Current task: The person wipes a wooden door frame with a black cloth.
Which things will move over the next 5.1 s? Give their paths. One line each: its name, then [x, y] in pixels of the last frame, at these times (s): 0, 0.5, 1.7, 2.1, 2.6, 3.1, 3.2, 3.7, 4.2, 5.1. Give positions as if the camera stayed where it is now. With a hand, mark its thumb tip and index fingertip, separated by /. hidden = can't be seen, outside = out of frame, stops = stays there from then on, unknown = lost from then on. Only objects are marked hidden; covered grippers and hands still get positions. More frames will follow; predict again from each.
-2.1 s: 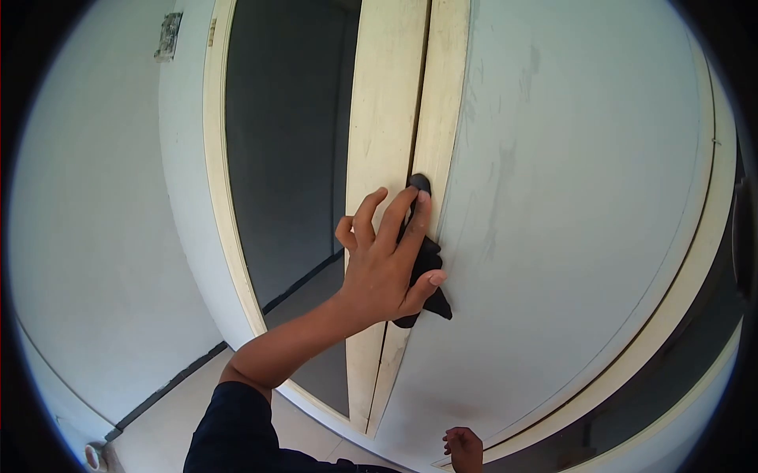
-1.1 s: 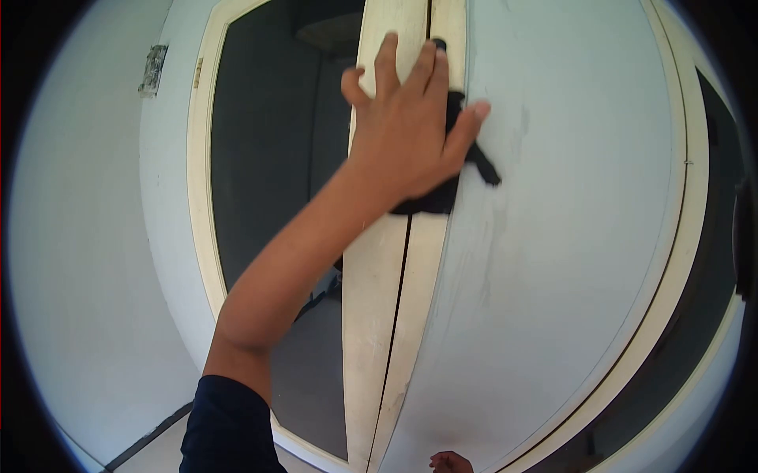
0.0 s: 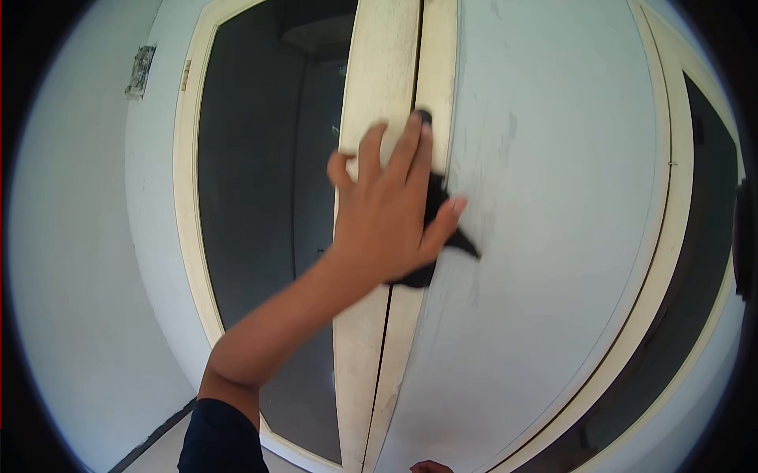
black cloth: [435, 213] [454, 178] [403, 404] [408, 324] [383, 417] [389, 359] [381, 385] [379, 356] [367, 405] [377, 392]
left hand: [456, 203]/[422, 141] [477, 155]/[439, 103] [415, 414]/[398, 374] [420, 327]/[412, 276] [380, 420]/[382, 397] [378, 357]/[390, 326] [374, 382]/[386, 358] [373, 354]/[390, 331] [371, 403]/[382, 389] [378, 390]/[393, 374]
right hand: [418, 468]/[412, 468] [418, 470]/[412, 467] outside [418, 469]/[415, 467] [418, 472]/[416, 471] [412, 471]/[410, 469] [413, 472]/[411, 471] [410, 468]/[409, 466] [406, 469]/[406, 467] [400, 466]/[400, 466]

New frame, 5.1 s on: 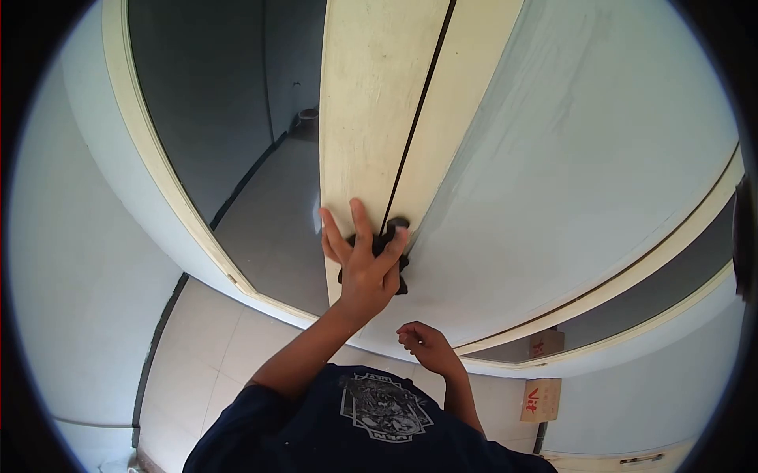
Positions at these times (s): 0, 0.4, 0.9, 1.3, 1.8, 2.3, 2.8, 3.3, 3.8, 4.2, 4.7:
black cloth: [384, 252] [451, 73] [368, 243] [378, 199] [373, 266] [387, 316] [373, 350] [365, 342] [375, 314] stops
left hand: [384, 248]/[404, 227] outside [371, 238]/[389, 218] [383, 197]/[408, 170] [372, 255]/[381, 242] [381, 308]/[372, 288] [372, 349]/[376, 331] [366, 329]/[367, 320] [384, 292]/[384, 291] [391, 280]/[390, 281] [388, 280]/[388, 281]
right hand: [402, 336]/[400, 334] [400, 337]/[398, 334] [401, 338]/[400, 336] [401, 341]/[399, 336] [398, 343]/[398, 340] [394, 340]/[392, 333] [378, 338]/[380, 335] [378, 322]/[371, 320] [394, 290]/[389, 292] [401, 285]/[395, 295] [397, 275]/[382, 294]

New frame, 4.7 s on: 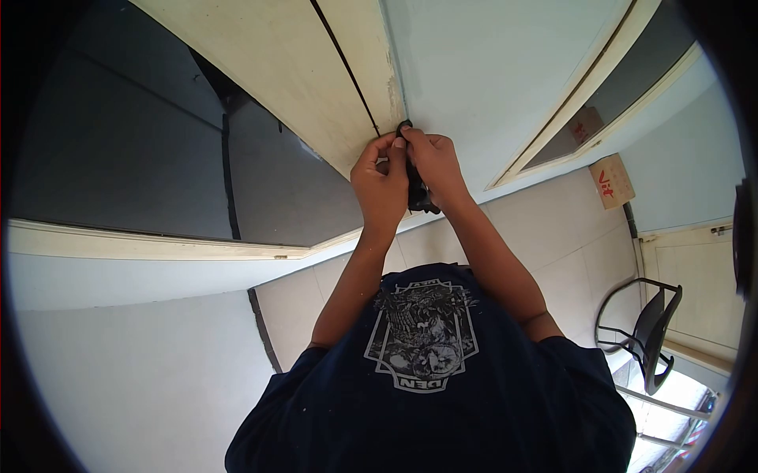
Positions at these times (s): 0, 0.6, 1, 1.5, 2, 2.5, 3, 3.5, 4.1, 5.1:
black cloth: [416, 180] [411, 181] [398, 178] [388, 199] [392, 199] [388, 198] [392, 206] [390, 207] [378, 201] [383, 203]
left hand: [399, 139]/[401, 139] [399, 151]/[403, 156] [405, 177]/[389, 164] [396, 192]/[389, 153] [399, 186]/[397, 149] [398, 187]/[395, 152] [402, 193]/[399, 161] [400, 194]/[398, 164] [389, 186]/[386, 154] [395, 190]/[393, 156]

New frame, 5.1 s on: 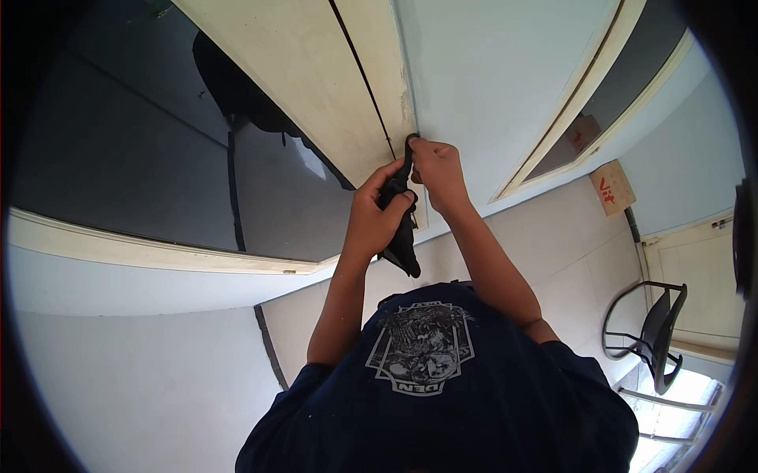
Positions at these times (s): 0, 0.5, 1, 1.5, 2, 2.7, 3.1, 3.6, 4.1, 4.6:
black cloth: [398, 208] [394, 196] [390, 195] [394, 200] [396, 206] [398, 193] [395, 185] [399, 193] stops
left hand: [409, 195]/[406, 164] [405, 185]/[400, 152] [401, 180]/[395, 146] [402, 180]/[396, 146] [402, 187]/[399, 156] [408, 177]/[402, 143] [408, 168]/[400, 134] [410, 172]/[404, 142] [413, 179]/[408, 148] [409, 175]/[404, 139]
right hand: [411, 137]/[419, 160] [410, 125]/[417, 154] [405, 120]/[413, 150] [402, 125]/[410, 150] [401, 132]/[410, 155] [407, 113]/[412, 144] [406, 102]/[414, 130] [408, 116]/[414, 142] [412, 117]/[419, 146] [408, 107]/[419, 134]

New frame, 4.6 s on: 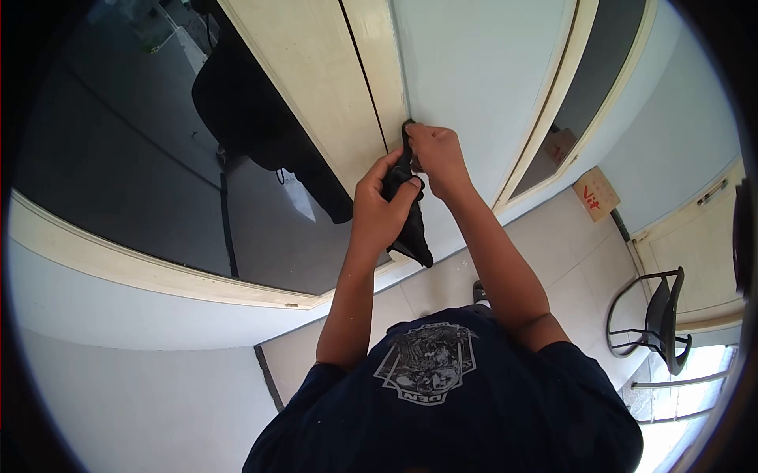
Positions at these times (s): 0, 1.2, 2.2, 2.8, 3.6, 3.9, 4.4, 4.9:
black cloth: [406, 196] [404, 190] [402, 173] [411, 189] [404, 187] [397, 169] [399, 171] [401, 176]
left hand: [414, 180]/[406, 151] [412, 171]/[401, 141] [413, 162]/[399, 128] [420, 174]/[407, 142] [415, 172]/[400, 137] [412, 165]/[394, 128] [414, 168]/[398, 130] [414, 173]/[398, 135]
right hand: [408, 123]/[419, 145] [400, 115]/[410, 136] [405, 98]/[418, 119] [407, 116]/[419, 136] [403, 114]/[412, 139] [400, 94]/[410, 122] [405, 103]/[412, 130] [407, 104]/[419, 128]

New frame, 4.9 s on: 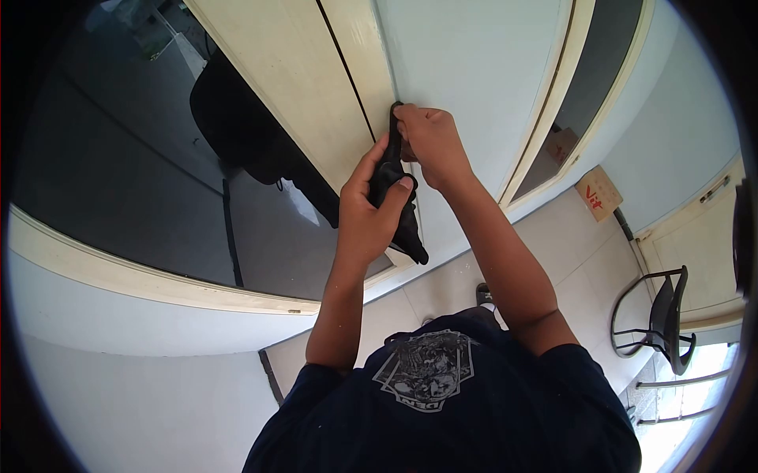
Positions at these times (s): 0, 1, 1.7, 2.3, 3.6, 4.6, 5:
black cloth: [396, 187] [399, 198] [405, 225] [408, 223] [393, 207] [432, 261] [433, 229]
left hand: [408, 185]/[392, 146] [411, 195]/[398, 163] [415, 212]/[404, 185] [419, 213]/[408, 185] [405, 203]/[394, 173] [415, 230]/[418, 232] [409, 203]/[416, 202]
right hand: [400, 114]/[412, 138] [404, 131]/[413, 154] [409, 167]/[413, 189] [409, 164]/[417, 185] [396, 154]/[400, 178] [416, 220]/[424, 237] [471, 200]/[476, 211]

